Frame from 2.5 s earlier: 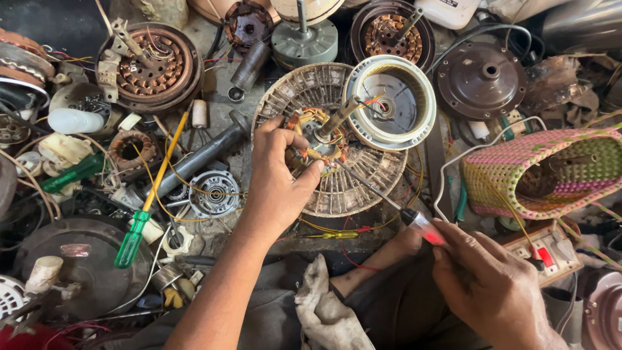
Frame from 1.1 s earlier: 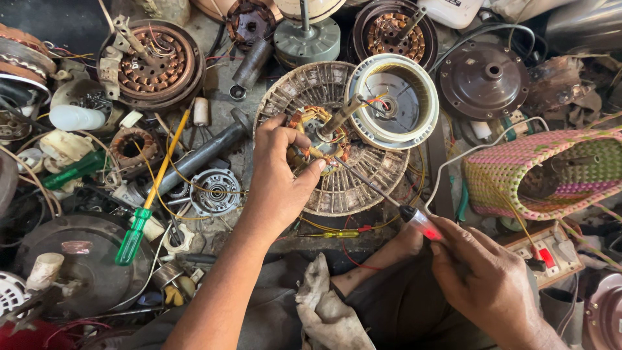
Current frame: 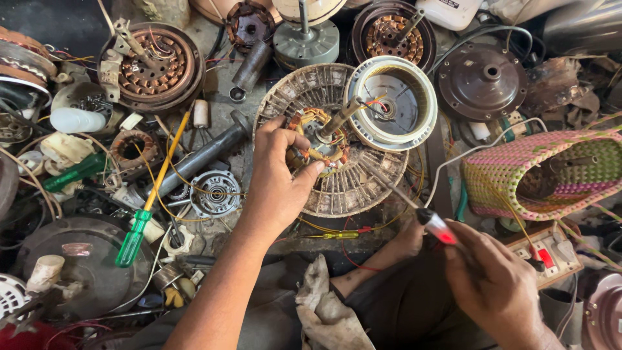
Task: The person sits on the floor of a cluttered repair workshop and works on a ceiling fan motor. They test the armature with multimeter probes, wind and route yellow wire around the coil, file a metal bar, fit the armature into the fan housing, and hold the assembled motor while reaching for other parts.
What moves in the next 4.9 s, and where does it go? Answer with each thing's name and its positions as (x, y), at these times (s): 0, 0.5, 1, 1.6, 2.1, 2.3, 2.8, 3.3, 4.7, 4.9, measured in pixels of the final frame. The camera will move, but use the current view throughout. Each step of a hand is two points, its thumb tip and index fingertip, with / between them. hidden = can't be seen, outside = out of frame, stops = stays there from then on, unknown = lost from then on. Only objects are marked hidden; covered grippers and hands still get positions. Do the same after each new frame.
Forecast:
soldering iron: (428, 219) (501, 195) (498, 201) (521, 188) (531, 179) (527, 178) (546, 163) (525, 105) (505, 52) (505, 52)
copper-wound stator with shaft: (320, 139) (332, 118) (337, 125) (325, 124) (328, 125) (326, 126) (324, 124) (323, 122) (319, 117) (320, 123)
left hand: (321, 166)/(302, 143) (339, 151)/(329, 123) (354, 151)/(350, 142) (333, 166)/(340, 144) (342, 153)/(344, 143) (344, 158)/(343, 149) (336, 160)/(342, 143) (333, 154)/(338, 137) (334, 145)/(335, 124) (324, 141)/(324, 120)
right hand: (453, 252)/(457, 222) (510, 227)/(531, 206) (511, 229)/(530, 207) (523, 226)/(543, 205) (527, 223)/(545, 199) (524, 222)/(543, 198) (536, 214)/(559, 177) (531, 120)/(548, 104) (583, 60)/(615, 42) (589, 113)/(621, 92)

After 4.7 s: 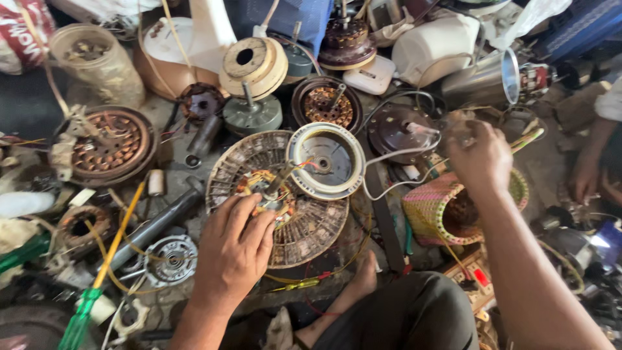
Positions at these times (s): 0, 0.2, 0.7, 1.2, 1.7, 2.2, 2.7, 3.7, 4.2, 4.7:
pair of yellow test lead wires: (126, 282) (126, 282) (126, 282) (126, 282) (233, 287) (194, 338) (246, 337) (157, 340) (202, 333) (316, 281)
small black plug with yellow lead: hidden hidden hidden hidden hidden hidden hidden (470, 283) (483, 303) (472, 291)
left hand: (272, 226)/(270, 211) (261, 225)/(259, 211) (207, 245)/(195, 225) outside (254, 342)/(244, 328) outside outside outside outside (350, 324)/(347, 315)
right hand: (452, 137)/(468, 124) (461, 176)/(477, 160) (382, 293)/(383, 269) (307, 324)/(298, 310) (270, 309)/(268, 298) outside outside (490, 306)/(485, 303) (494, 320)/(500, 300) (352, 321)/(346, 313)

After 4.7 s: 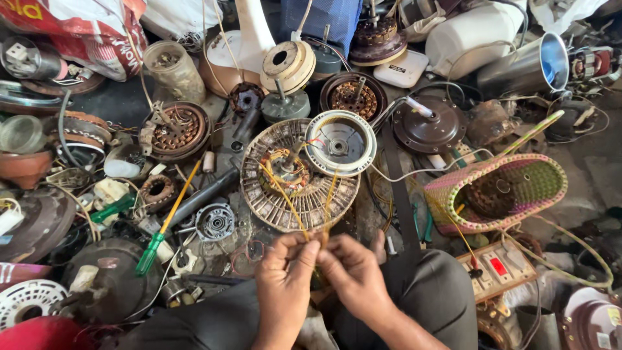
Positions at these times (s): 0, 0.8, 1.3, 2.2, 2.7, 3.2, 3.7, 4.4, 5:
pair of yellow test lead wires: (315, 237) (295, 188) (294, 189) (285, 190) stops
left hand: (310, 241)/(310, 236) (289, 206)/(288, 197) (288, 204)/(287, 196) (280, 206)/(279, 196) stops
right hand: (321, 250)/(319, 246) (379, 181)/(374, 180) (380, 185)/(374, 184) (382, 185)/(377, 184) (379, 186)/(374, 186) (383, 185)/(377, 185) (382, 189)/(375, 191) (385, 187)/(381, 187) (386, 183)/(380, 182)

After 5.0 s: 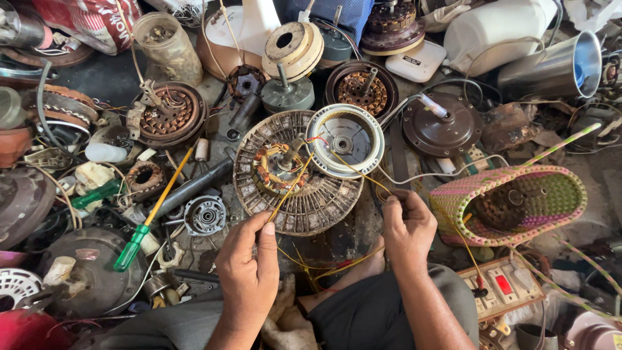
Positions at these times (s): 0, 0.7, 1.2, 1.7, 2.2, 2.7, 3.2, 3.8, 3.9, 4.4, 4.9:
pair of yellow test lead wires: (272, 216) (274, 214) (274, 214) (271, 214) (270, 214) (268, 213) (268, 212) (258, 248) (278, 268) (171, 285) (102, 294)
small black plug with yellow lead: (479, 292) (479, 292) (479, 292) (479, 292) (479, 292) (479, 292) (479, 292) (479, 292) (479, 292) (473, 297) (478, 273)
left hand: (268, 225)/(268, 212) (266, 226)/(264, 214) (265, 227)/(264, 215) (262, 225)/(261, 213) (263, 223)/(262, 211) (263, 224)/(261, 212) (262, 223)/(261, 211) (259, 272)/(262, 265) (272, 289)/(276, 284) (152, 318)/(145, 311) (59, 330)/(57, 323)
right hand: (393, 199)/(386, 197) (402, 195)/(395, 195) (391, 181)/(386, 178) (397, 188)/(388, 187) (399, 189)/(391, 190) (401, 193)/(392, 193) (370, 205)/(368, 206) (372, 246)/(366, 246) (324, 286)/(323, 282) (461, 324)/(491, 300) (473, 297)/(475, 286)

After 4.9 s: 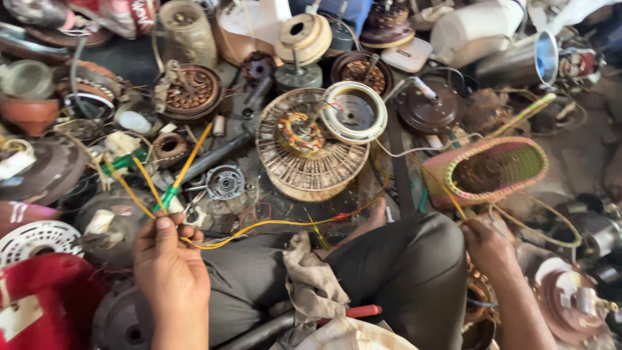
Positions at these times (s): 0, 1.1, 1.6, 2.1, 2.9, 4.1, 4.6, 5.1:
pair of yellow test lead wires: (167, 222) (179, 192) stops
green insulating tape roll: hidden hidden hidden hidden hidden (320, 232) (317, 214) (331, 176)
beige cloth rag: (313, 282) (313, 282) (343, 240) (346, 243) (329, 245) (320, 256) stops
steel pipe: (262, 332) (262, 332) (285, 268) (292, 259) (274, 285) (285, 282) stops
left hand: (164, 220)/(161, 216) (11, 274)/outside unknown
right hand: (465, 225)/(467, 220) (371, 209)/(365, 197) (350, 262)/(337, 238) (341, 266)/(331, 239) (331, 284)/(323, 257) (326, 243)/(318, 235) (315, 228)/(323, 226) (329, 185)/(335, 184)

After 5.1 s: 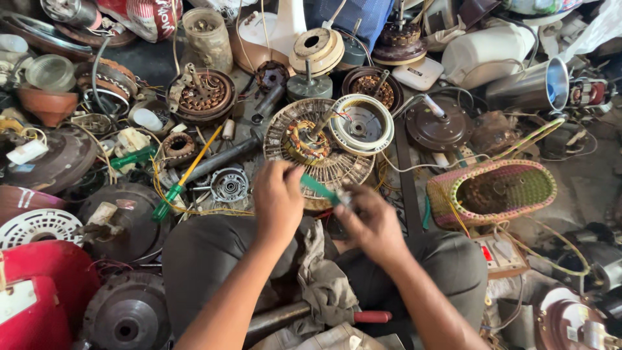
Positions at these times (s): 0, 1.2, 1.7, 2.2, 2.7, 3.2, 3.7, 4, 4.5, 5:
green insulating tape roll: (342, 200) (326, 156) (334, 160) (335, 159) (334, 159) (334, 160) (324, 166) (327, 166) (333, 165) (322, 204)
left hand: (301, 167)/(292, 173) (308, 150)/(312, 136) (311, 172)/(319, 152) (285, 164)/(302, 138) (318, 148)/(309, 143) (325, 149)/(319, 144) (329, 158)/(310, 137) (329, 154)/(296, 120) (306, 159)/(281, 143) (315, 196)/(321, 198)
right hand: (339, 211)/(346, 209) (327, 155)/(341, 172) (337, 152)/(338, 163) (337, 152)/(338, 164) (336, 155)/(340, 169) (333, 155)/(335, 169) (331, 168)/(330, 167) (329, 164)/(329, 168) (336, 148)/(329, 153) (327, 198)/(322, 200)

